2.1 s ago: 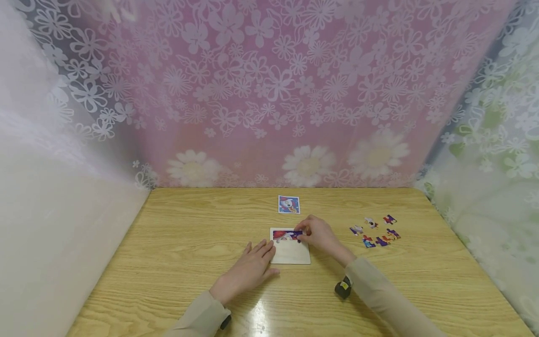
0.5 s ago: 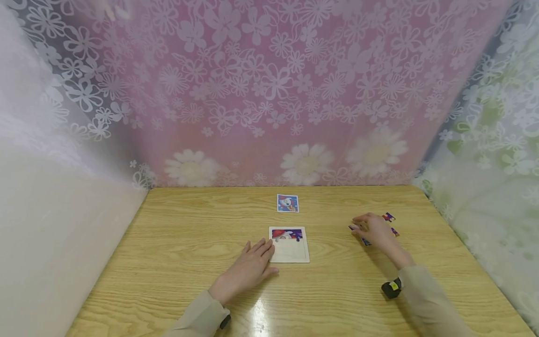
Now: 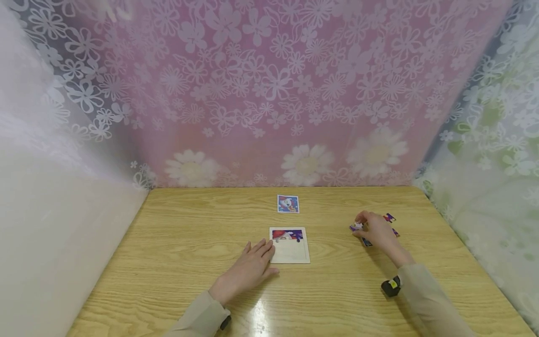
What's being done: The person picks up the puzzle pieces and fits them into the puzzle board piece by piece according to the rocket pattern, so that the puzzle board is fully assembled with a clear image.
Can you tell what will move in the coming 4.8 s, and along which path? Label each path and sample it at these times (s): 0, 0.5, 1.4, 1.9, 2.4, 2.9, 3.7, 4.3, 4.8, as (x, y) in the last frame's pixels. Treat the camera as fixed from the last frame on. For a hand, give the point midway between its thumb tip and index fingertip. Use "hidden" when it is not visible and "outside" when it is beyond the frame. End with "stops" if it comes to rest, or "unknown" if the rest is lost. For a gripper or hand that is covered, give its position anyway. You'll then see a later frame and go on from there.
white and purple puzzle piece: (355, 227) (349, 222) (322, 220) (297, 227) (280, 238) (277, 243) stops
right hand: (359, 227) (358, 216) (332, 217) (307, 224) (289, 234) (287, 240) stops

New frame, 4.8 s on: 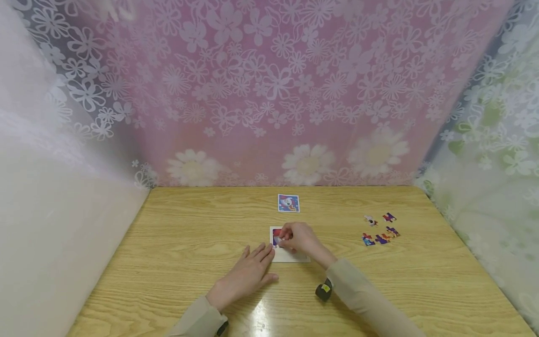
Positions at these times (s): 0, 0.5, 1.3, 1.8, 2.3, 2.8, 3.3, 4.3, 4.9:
white puzzle piece with dark spot: (371, 221) (371, 221) hidden hidden (371, 220) (372, 220) (373, 221) (361, 214) (334, 219)
right hand: (285, 240) (298, 223) (347, 208) (368, 213) (372, 219) (372, 220) (375, 221) (366, 208) (338, 212)

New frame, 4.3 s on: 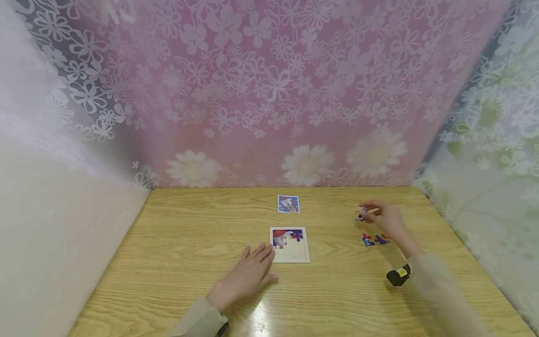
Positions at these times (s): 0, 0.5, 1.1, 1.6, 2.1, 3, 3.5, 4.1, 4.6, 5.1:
white puzzle piece with dark spot: (360, 214) (333, 219) (306, 225) (289, 239) (288, 241) stops
right hand: (365, 209) (338, 213) (310, 223) (295, 237) (293, 239) (292, 242) (294, 243) (294, 243) (294, 241) (305, 225)

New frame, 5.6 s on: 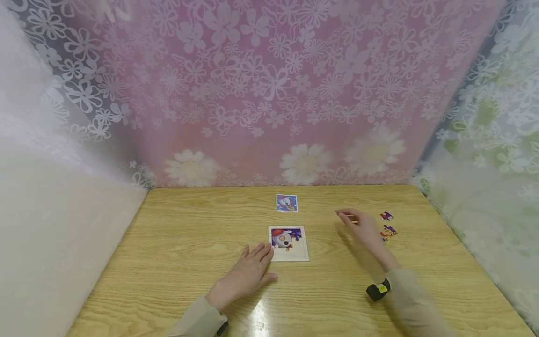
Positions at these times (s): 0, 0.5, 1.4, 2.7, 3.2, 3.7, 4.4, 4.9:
red and purple puzzle piece: (387, 215) (387, 215) (388, 215) (369, 208) (342, 214) (317, 224) (297, 238) (296, 241)
right hand: (343, 213) (382, 209) (388, 213) (376, 203) (349, 210) (325, 221) (306, 236) (304, 237)

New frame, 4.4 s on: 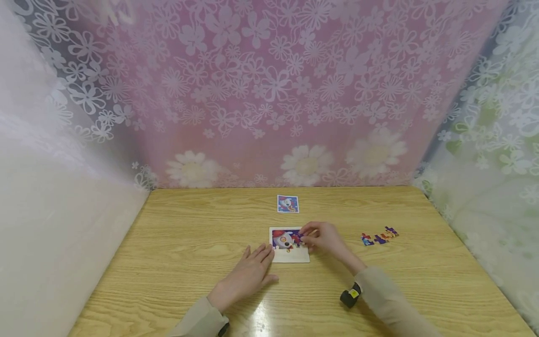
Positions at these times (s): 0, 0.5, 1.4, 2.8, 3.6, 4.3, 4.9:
right hand: (307, 237) (304, 238) (300, 243) (315, 229) (360, 230) (368, 239) (369, 240)

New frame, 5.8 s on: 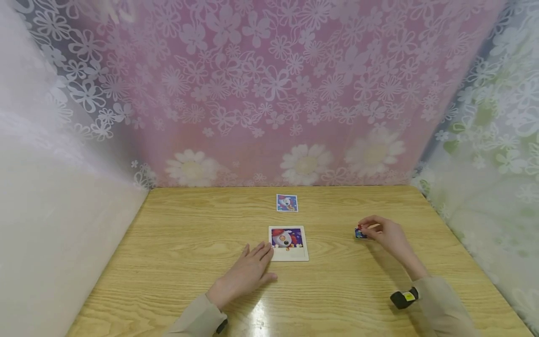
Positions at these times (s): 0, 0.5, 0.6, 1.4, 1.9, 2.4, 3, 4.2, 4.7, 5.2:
blue and red puzzle piece: (360, 232) (335, 230) (326, 231) (283, 244) (277, 250) stops
right hand: (365, 226) (342, 224) (333, 224) (289, 238) (283, 244) (282, 246) (282, 247) (286, 243) (283, 247) (282, 248)

